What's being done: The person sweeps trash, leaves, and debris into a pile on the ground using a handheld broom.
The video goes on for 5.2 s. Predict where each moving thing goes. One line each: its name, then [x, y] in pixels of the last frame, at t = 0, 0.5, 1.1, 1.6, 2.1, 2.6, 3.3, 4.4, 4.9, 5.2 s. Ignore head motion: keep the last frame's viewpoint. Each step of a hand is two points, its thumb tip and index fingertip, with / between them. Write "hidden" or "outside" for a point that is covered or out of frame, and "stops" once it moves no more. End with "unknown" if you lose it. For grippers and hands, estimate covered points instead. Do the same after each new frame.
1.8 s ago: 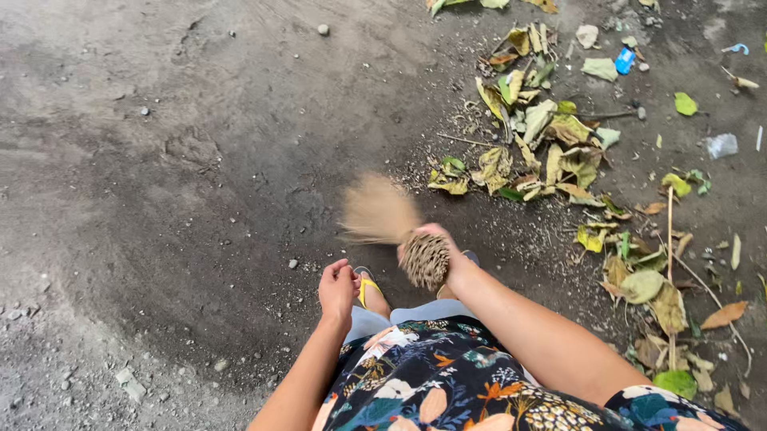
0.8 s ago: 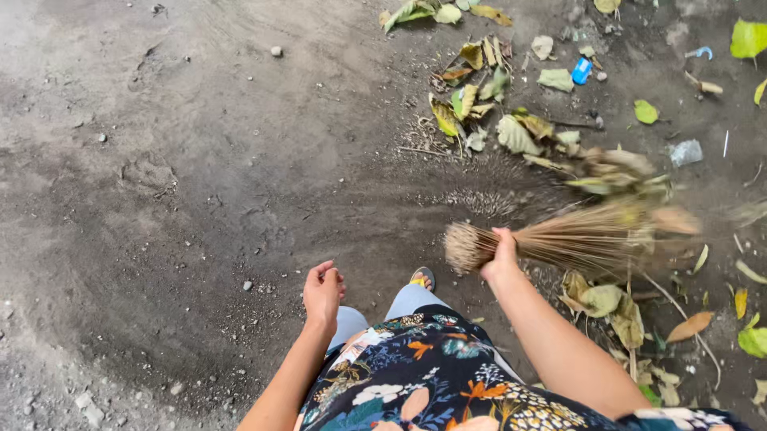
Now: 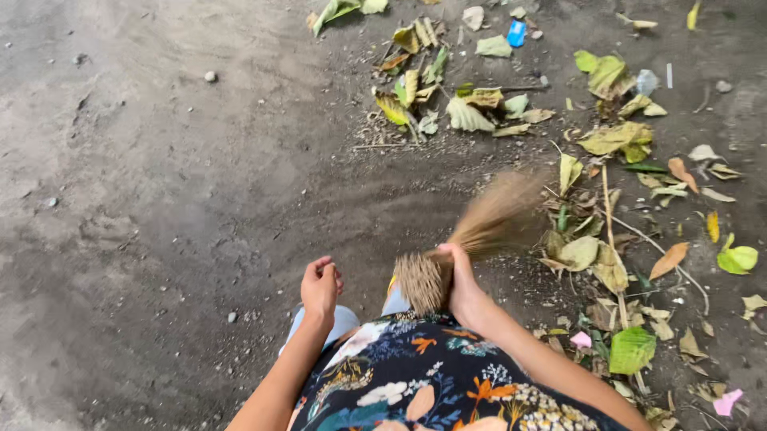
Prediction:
handheld stick broom: [465, 242] [517, 296] [387, 218] [429, 180] [371, 155] [358, 114] [522, 87] [463, 51] [501, 33] outside
left hand: [331, 267]/[330, 260] [355, 256]/[354, 250] [346, 236]/[346, 232] [319, 192]/[321, 193] [294, 174]/[294, 170] [308, 166]/[309, 163] [342, 155]/[341, 155] [398, 105]/[399, 107] [367, 50]/[370, 55] outside/[380, 22]
right hand: [445, 242]/[423, 254] [528, 301]/[507, 308] [429, 235]/[410, 249] [413, 185]/[403, 204] [377, 172]/[364, 186] [358, 127]/[341, 152] [472, 88]/[464, 97] [478, 67]/[458, 81] [467, 36]/[457, 54] [387, 2]/[369, 27]

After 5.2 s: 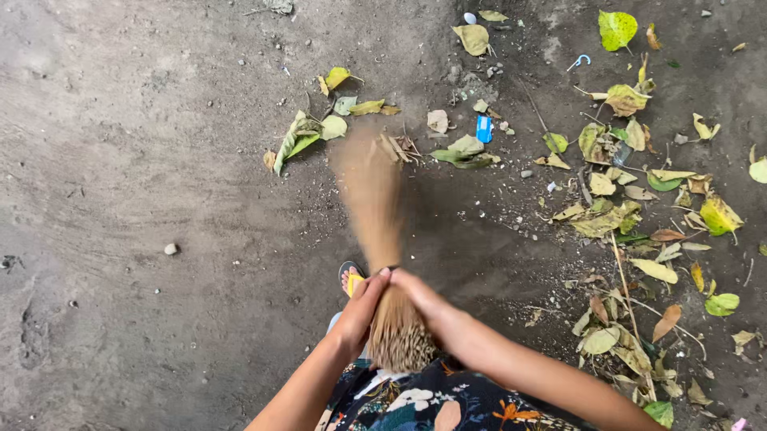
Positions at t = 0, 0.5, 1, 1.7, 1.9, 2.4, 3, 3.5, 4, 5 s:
handheld stick broom: [383, 254] [393, 250] [274, 205] [424, 159] [357, 162] [460, 178] [459, 119] [493, 92] [307, 61] outside
left hand: [382, 275]/[383, 280] [404, 267]/[411, 286] [304, 234]/[324, 246] [390, 202]/[395, 190] [356, 192]/[348, 184] [472, 196]/[471, 202] [396, 97]/[393, 100] [347, 91]/[350, 92] [276, 112]/[270, 117] [263, 40]/[259, 47]
right hand: [390, 273]/[373, 291] [385, 264]/[370, 274] [307, 259]/[313, 253] [432, 193]/[426, 199] [432, 184]/[425, 190] [482, 183]/[461, 206] [493, 132]/[476, 145] [463, 99]/[451, 112] [325, 65]/[319, 86] outside/[346, 3]

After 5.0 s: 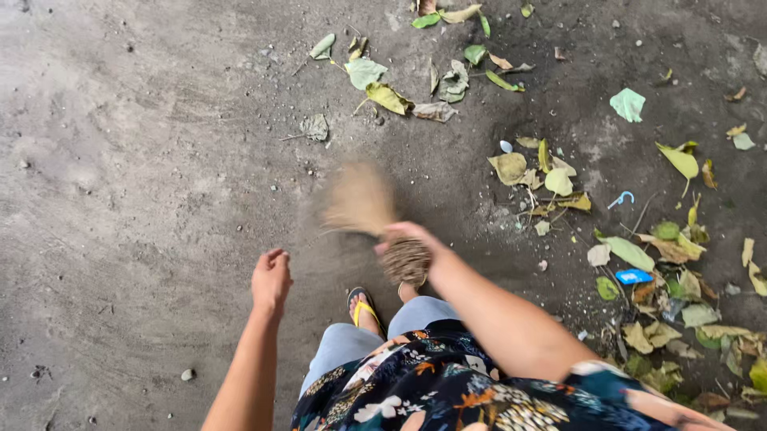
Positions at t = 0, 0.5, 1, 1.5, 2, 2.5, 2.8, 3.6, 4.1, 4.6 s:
handheld stick broom: [378, 221] [433, 206] [598, 239] [280, 167] [348, 163] [222, 104] [312, 101] [419, 73] [517, 79] [596, 151]
left hand: [285, 256]/[282, 252] [358, 230]/[355, 226] [393, 226]/[393, 224] [314, 185]/[329, 197] [354, 185]/[353, 195] [229, 121]/[241, 139] [331, 120]/[338, 138] [352, 64]/[349, 69] [389, 81]/[386, 89] [406, 76]/[403, 84]
right hand: [377, 224]/[371, 236] [460, 220]/[443, 232] [548, 217]/[539, 223] [378, 181]/[371, 186] [403, 146]/[396, 153] [407, 156]/[400, 160] [415, 173]/[408, 179] [444, 83]/[431, 91] [513, 85]/[500, 98] [565, 134]/[551, 143]

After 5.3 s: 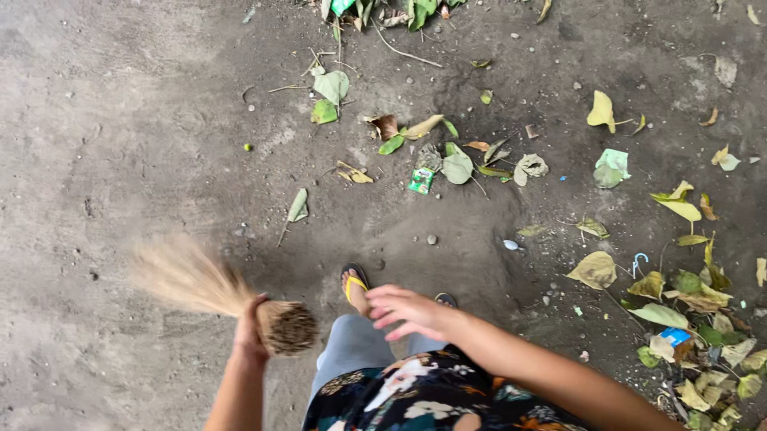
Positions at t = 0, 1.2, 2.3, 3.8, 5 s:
handheld stick broom: [228, 297] [399, 183] [588, 158] [325, 112] [265, 21]
left hand: [271, 292]/[288, 296] [413, 203]/[417, 206] [410, 185]/[399, 185] [267, 129]/[263, 131] [260, 112]/[249, 112]
right hand: [378, 299]/[370, 297] [485, 230]/[475, 236] [547, 173]/[541, 184] [350, 114]/[345, 129] [246, 28]/[249, 46]

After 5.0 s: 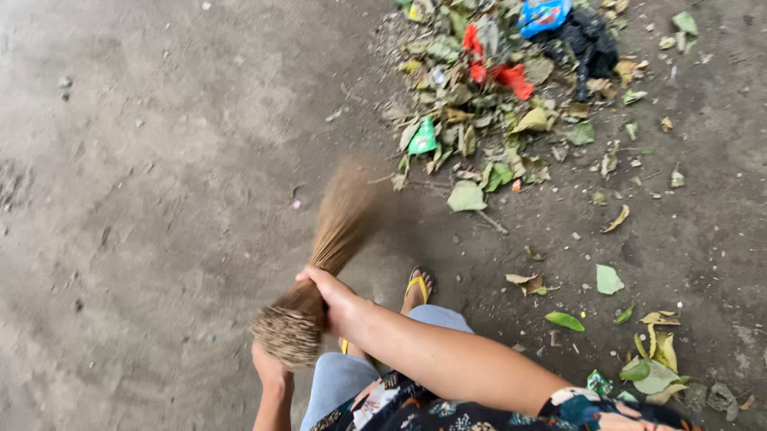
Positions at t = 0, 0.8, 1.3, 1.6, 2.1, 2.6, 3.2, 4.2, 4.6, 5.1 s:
handheld stick broom: [324, 263] [488, 230] [599, 321] [565, 242] [370, 132] [478, 122] [475, 97] [579, 34] [506, 53] [646, 105]
pile of leaves and litter: [497, 78] [497, 78] [497, 78] [497, 78] [497, 78] outside outside outside [537, 21] [537, 21]
left hand: [283, 323]/[274, 311] [376, 253]/[374, 243] [405, 224]/[405, 217] [411, 186]/[411, 180] [329, 140]/[327, 134] [350, 128]/[351, 126] [365, 113]/[366, 112] [388, 109]/[385, 110] [433, 78]/[431, 80] [450, 60]/[449, 62]
right hand: [301, 271]/[297, 283] [487, 237]/[467, 247] [585, 310]/[569, 309] [545, 225]/[519, 231] [403, 138]/[388, 152] [448, 126]/[432, 138] [463, 89]/[445, 104] [527, 58]/[519, 73] [532, 67]/[518, 76] [586, 83]/[570, 90]

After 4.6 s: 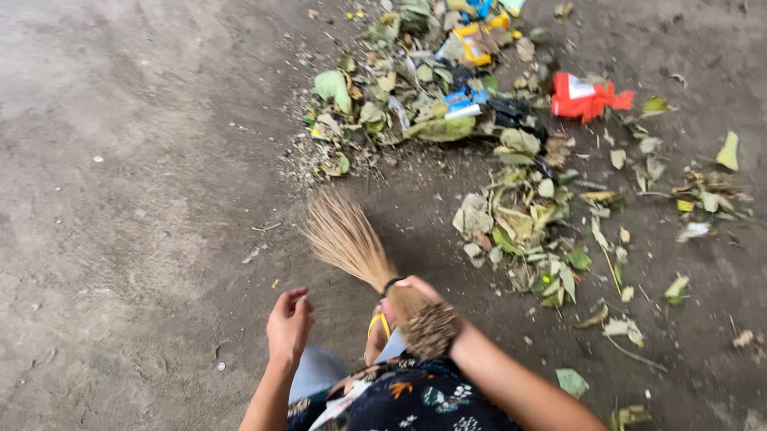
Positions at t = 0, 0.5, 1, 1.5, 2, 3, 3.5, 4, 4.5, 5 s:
handheld stick broom: [376, 271] [544, 291] [255, 227] [307, 189] [369, 150] [496, 117] [446, 152] [436, 126] [256, 124] [258, 91]
pile of leaves and litter: [455, 105] [455, 105] [455, 105] [455, 105] [446, 73] [477, 63] [489, 68] [489, 68] [489, 68] outside
left hand: [304, 300]/[307, 293] [322, 272]/[325, 267] [251, 233]/[254, 227] [243, 199]/[247, 195] [240, 191]/[244, 188] [309, 173]/[310, 171] [343, 150]/[345, 150] [372, 137]/[379, 153] [284, 125]/[302, 138] [245, 92]/[254, 110]
right hand: [406, 285]/[394, 296] [480, 263]/[468, 263] [272, 231]/[266, 253] [288, 198]/[279, 216] [357, 155]/[345, 168] [447, 129]/[439, 142] [463, 158]/[456, 161] [423, 119]/[413, 138] [369, 83]/[358, 101] [382, 84]/[368, 96]

